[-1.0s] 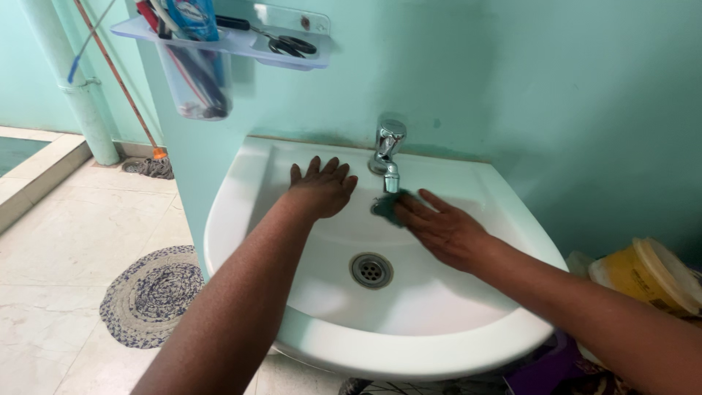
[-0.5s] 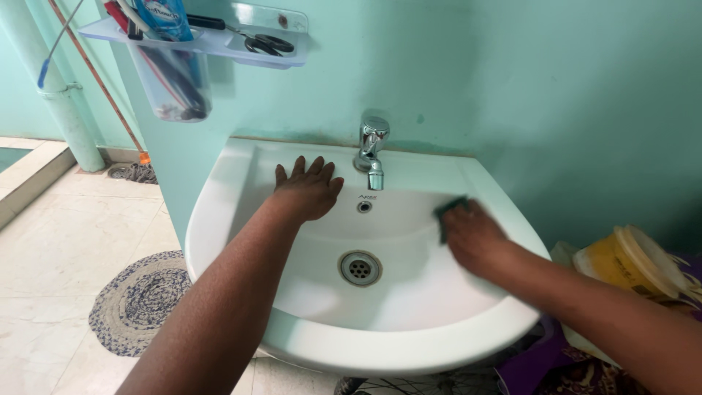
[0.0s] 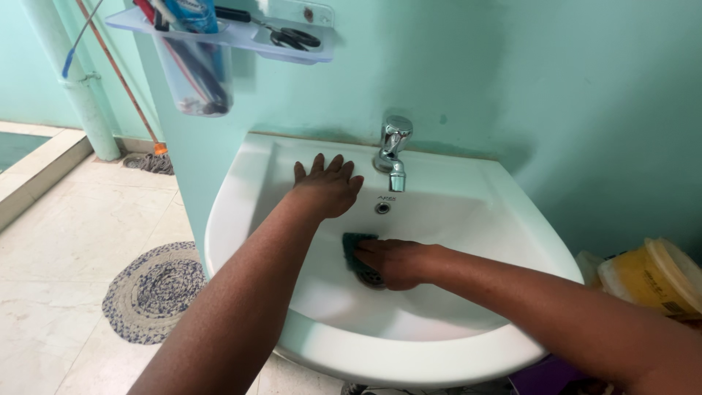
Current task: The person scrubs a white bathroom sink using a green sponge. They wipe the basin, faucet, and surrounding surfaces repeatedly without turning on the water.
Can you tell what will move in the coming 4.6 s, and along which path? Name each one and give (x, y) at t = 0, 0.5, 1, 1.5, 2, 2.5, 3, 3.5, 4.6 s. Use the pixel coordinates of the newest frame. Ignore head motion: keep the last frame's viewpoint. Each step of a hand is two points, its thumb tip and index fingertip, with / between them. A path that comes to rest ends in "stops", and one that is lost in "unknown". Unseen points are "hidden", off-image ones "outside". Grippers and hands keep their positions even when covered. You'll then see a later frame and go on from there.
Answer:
green scrubbing sponge: (359, 251) (461, 225) (425, 216) (417, 222) (358, 252) (435, 294) hidden hidden (369, 361)
left hand: (357, 178)/(349, 161) (358, 179)/(351, 161) (357, 180)/(350, 162) (358, 181)/(350, 163) (362, 194)/(353, 183) (375, 226)/(364, 216) (389, 292)/(373, 285) (387, 272)/(376, 252) (369, 252)/(369, 216)
right hand: (391, 275)/(361, 252) (471, 265)/(477, 255) (435, 255)/(425, 225) (436, 250)/(427, 231) (387, 271)/(360, 259) (455, 312)/(445, 305) (457, 328)/(476, 321) (424, 325)/(429, 318) (406, 364)/(382, 351)

